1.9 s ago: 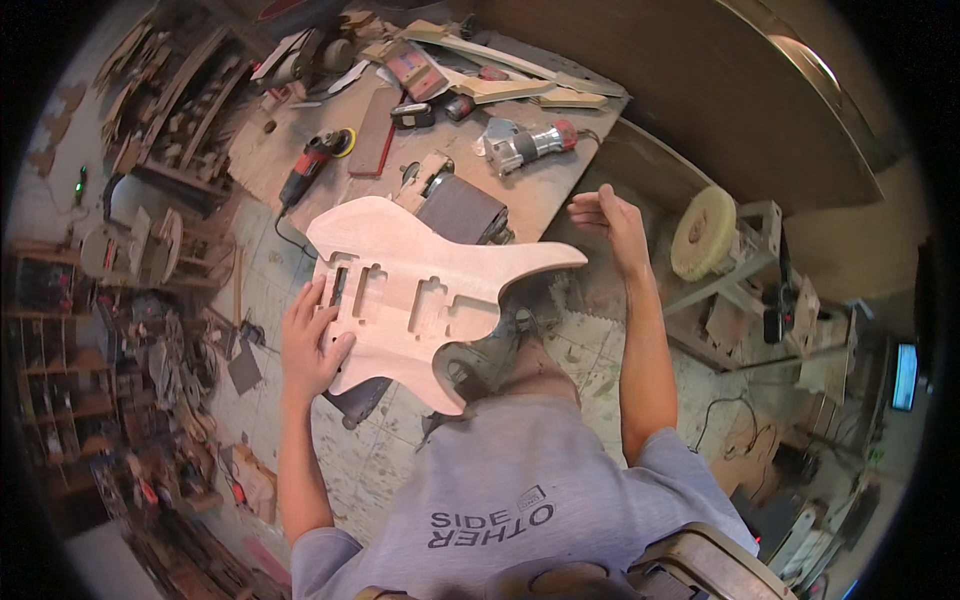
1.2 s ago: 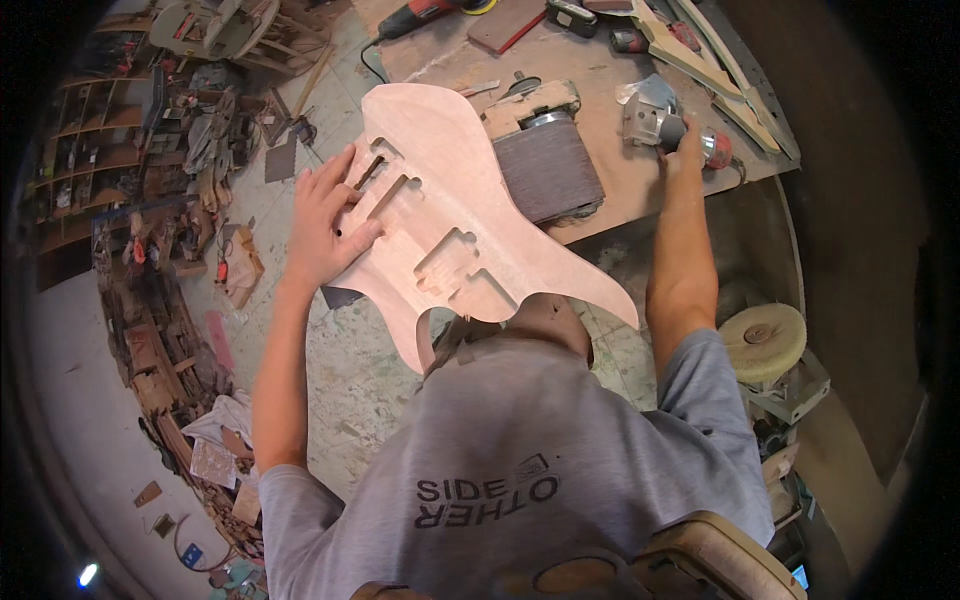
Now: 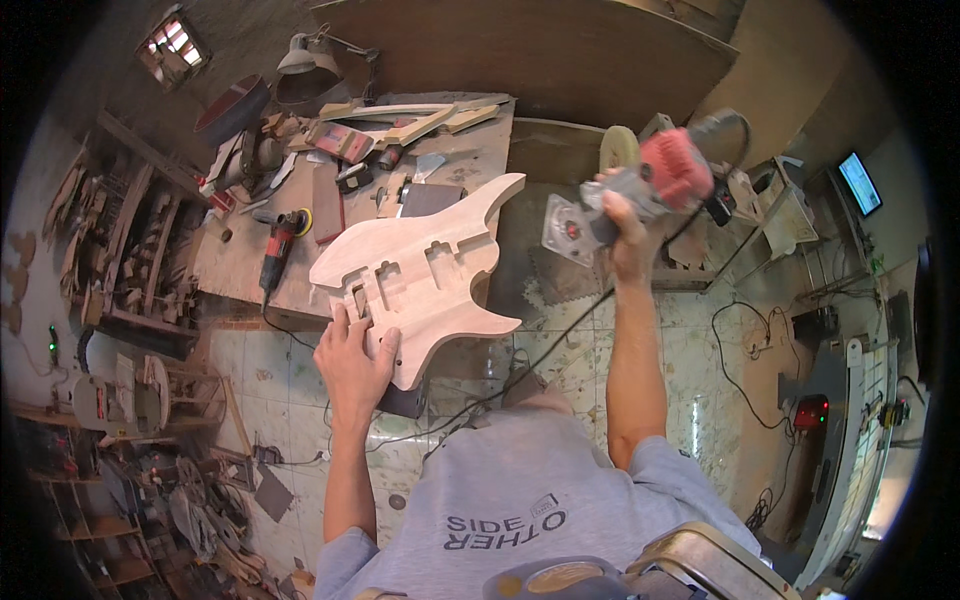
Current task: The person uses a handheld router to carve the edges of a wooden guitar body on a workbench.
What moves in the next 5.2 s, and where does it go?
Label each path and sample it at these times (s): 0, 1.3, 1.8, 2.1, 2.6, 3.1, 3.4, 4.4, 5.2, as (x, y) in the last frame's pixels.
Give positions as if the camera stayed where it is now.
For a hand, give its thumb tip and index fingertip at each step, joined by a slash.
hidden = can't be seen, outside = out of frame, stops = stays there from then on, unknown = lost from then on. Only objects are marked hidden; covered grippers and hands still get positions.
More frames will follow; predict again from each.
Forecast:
wooden guitar body: (417, 277) (445, 267) (428, 280) (428, 275) (432, 277) (417, 278) stops
red and silver handheld router: (630, 195) (678, 234) (693, 264) (688, 268) (629, 220) (530, 174) (510, 174) (517, 175) (509, 174)
left hand: (391, 334)/(364, 321) (426, 207)/(428, 186) (420, 221)/(419, 200) (421, 224)/(421, 209) (423, 234)/(425, 222) (426, 187)/(431, 172) (459, 148)/(459, 114) (446, 169)/(427, 132) (410, 221)/(403, 209)
right hand: (611, 197)/(621, 171) (622, 228)/(659, 206) (640, 251)/(668, 231) (634, 256)/(668, 231) (572, 228)/(628, 189) (496, 200)/(519, 160) (481, 201)/(503, 150) (490, 201)/(505, 168) (486, 200)/(500, 169)

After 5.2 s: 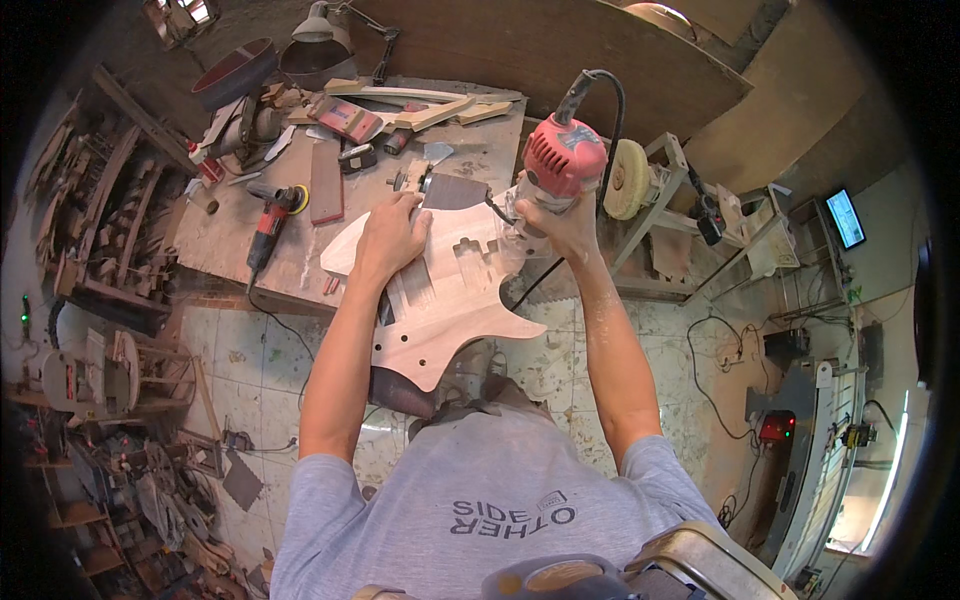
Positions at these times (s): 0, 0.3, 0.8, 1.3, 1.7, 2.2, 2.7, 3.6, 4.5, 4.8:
wooden guitar body: (438, 280) (438, 278) (438, 279) (439, 280) (440, 280) (441, 279) (439, 276) (427, 254) stops
red and silver handheld router: (554, 183) (554, 179) (554, 171) (561, 157) (575, 142) (590, 136) (655, 173) (693, 262) (535, 202) (530, 193)
left hand: (426, 215)/(417, 200) (427, 215)/(416, 207) (431, 216)/(420, 207) (431, 217)/(418, 208) (430, 218)/(418, 209) (430, 219)/(417, 210) (489, 247)/(477, 203) (474, 307)/(519, 281) (398, 237)/(336, 204) (399, 237)/(340, 205)
right hand: (518, 204)/(533, 174) (518, 207)/(534, 164) (517, 197)/(538, 157) (524, 175)/(549, 142) (541, 159)/(564, 131) (562, 145)/(585, 122) (634, 163)/(659, 155) (674, 253)/(706, 233) (494, 223)/(521, 187) (491, 214)/(519, 178)

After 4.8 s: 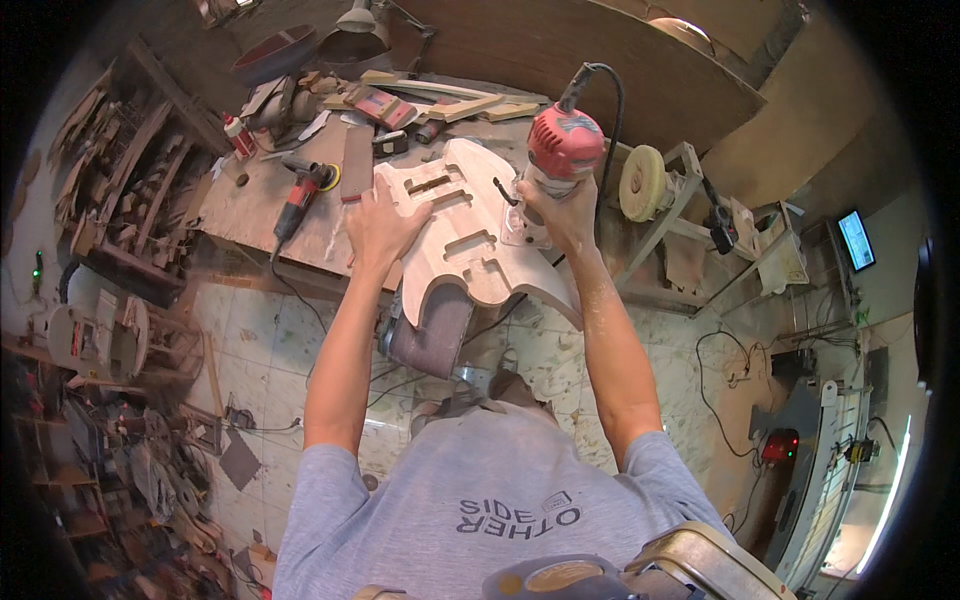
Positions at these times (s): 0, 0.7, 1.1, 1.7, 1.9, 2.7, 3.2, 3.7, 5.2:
red and silver handheld router: (555, 169) (561, 177) (592, 215) (632, 265) (645, 287) (634, 260) (574, 222) (575, 188) (697, 352)
left hand: (429, 209)/(374, 176) (431, 207)/(376, 175) (431, 206)/(374, 175) (426, 203)/(371, 172) (428, 201)/(372, 171) (441, 205)/(399, 163) stops
right hand: (519, 185)/(545, 156) (522, 196)/(545, 165) (552, 236)/(574, 196) (595, 280)/(615, 245) (604, 299)/(629, 267) (595, 274)/(619, 237) (536, 244)/(558, 207) (538, 207)/(560, 179) (665, 362)/(688, 322)

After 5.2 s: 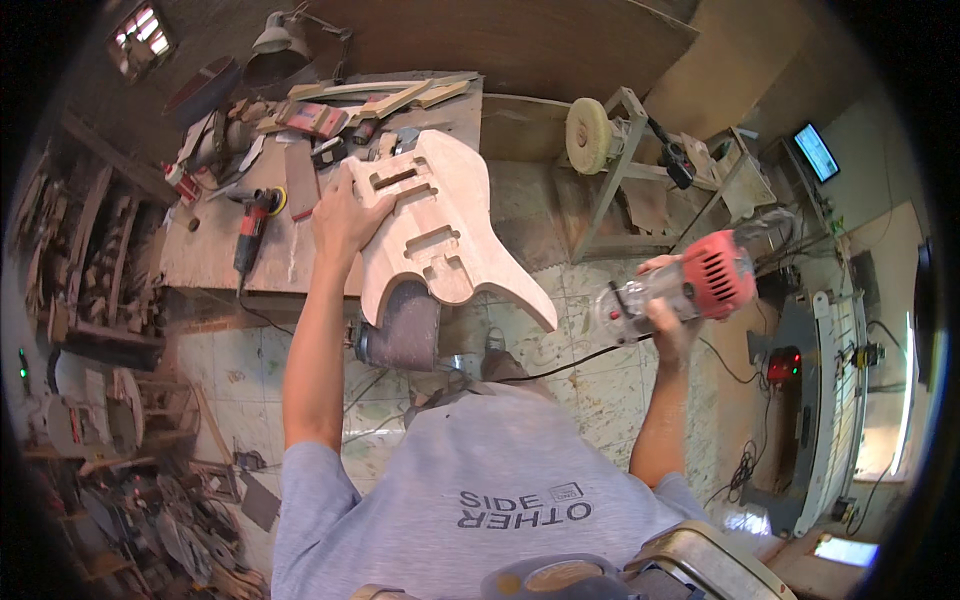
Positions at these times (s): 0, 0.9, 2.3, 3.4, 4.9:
red and silver handheld router: (678, 289) (721, 333) (580, 238) (573, 229) (572, 155)
left hand: (392, 201)/(342, 163) (500, 259)/(483, 214) (399, 157)/(340, 173) unknown
right hand: (648, 306)/(662, 261) (708, 336)/(728, 300) (539, 260)/(561, 220) (531, 250)/(552, 211) (542, 170)/(566, 138)

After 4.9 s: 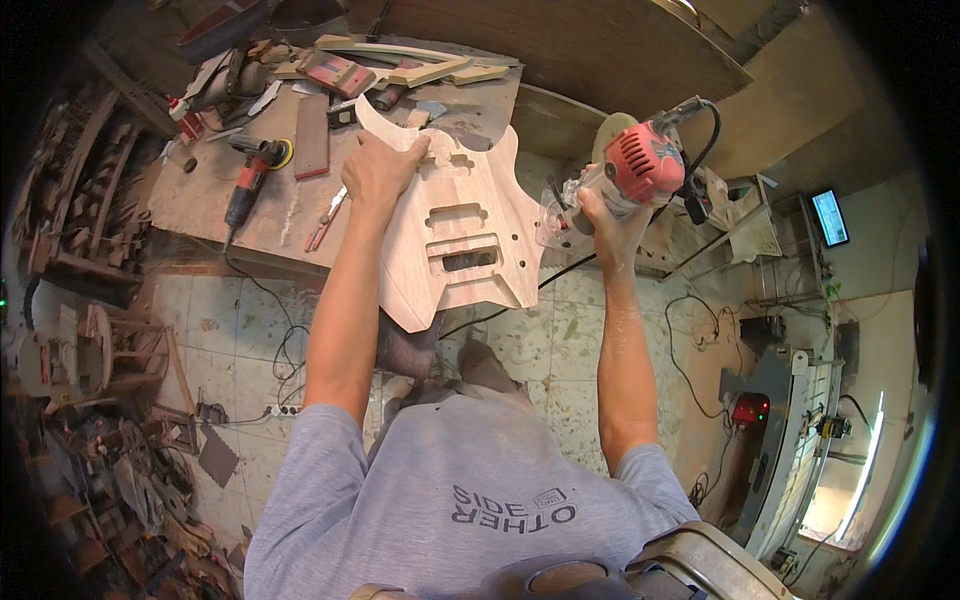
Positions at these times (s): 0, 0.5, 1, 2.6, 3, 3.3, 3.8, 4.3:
wooden guitar body: (456, 219) (453, 221) (455, 221) (449, 229) (439, 232) (439, 226) (449, 217) (453, 219)
red and silver handheld router: (615, 183) (602, 168) (580, 149) (540, 72) (570, 54) (664, 128) (698, 258) (655, 235)
left hand: (426, 143)/(366, 145) (425, 144)/(365, 147) (425, 143)/(366, 149) (422, 150)/(365, 151) (416, 147)/(359, 156) (413, 146)/(349, 146) (426, 159)/(369, 109) (440, 177)/(394, 148)
right hand: (580, 191)/(612, 162) (565, 183)/(593, 147) (541, 164)/(570, 131) (508, 92)/(525, 67) (540, 61)/(560, 45) (642, 117)/(654, 110) (671, 248)/(701, 231) (621, 235)/(651, 218)

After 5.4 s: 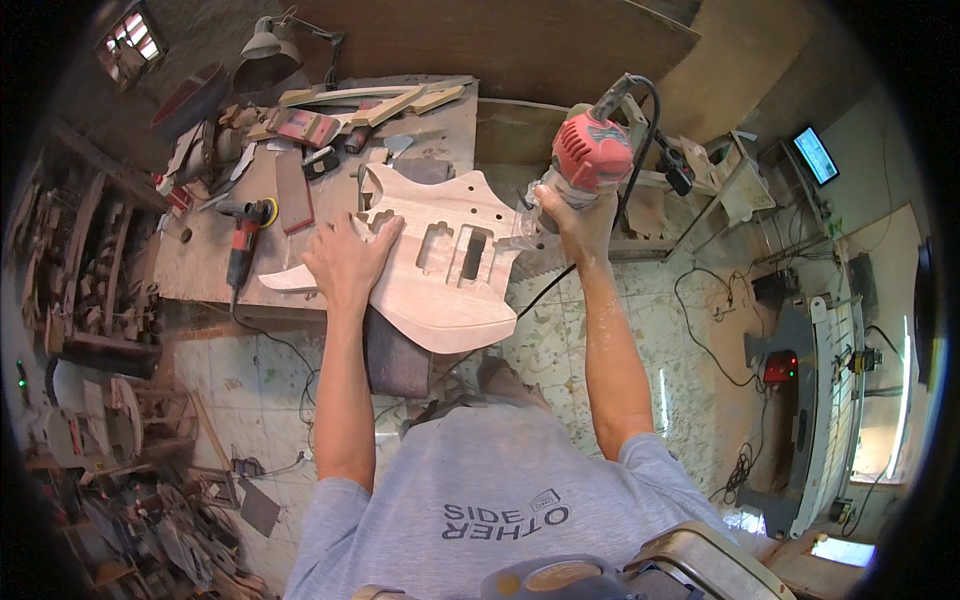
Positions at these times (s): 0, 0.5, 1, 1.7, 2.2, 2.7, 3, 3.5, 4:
wooden guitar body: (435, 250) (436, 252) (436, 251) (436, 251) (438, 249) (420, 232) (417, 232) (401, 223) (389, 187)
red and silver handheld router: (576, 174) (575, 168) (567, 161) (578, 177) (615, 219) (625, 247) (646, 264) (660, 277) (667, 276)
left hand: (397, 223)/(343, 218) (399, 224)/(347, 221) (398, 224)/(346, 223) (399, 222)/(345, 221) (402, 224)/(350, 221) (370, 253)/(321, 233) (331, 296)/(310, 280) (350, 333)/(322, 334) (320, 305)/(293, 294)
right hand: (541, 188)/(567, 163) (539, 187)/(563, 155) (534, 183)/(554, 147) (542, 195)/(564, 166) (578, 231)/(605, 194) (587, 257)/(615, 220) (622, 264)/(649, 233) (640, 272)/(664, 243) (647, 277)/(670, 250)

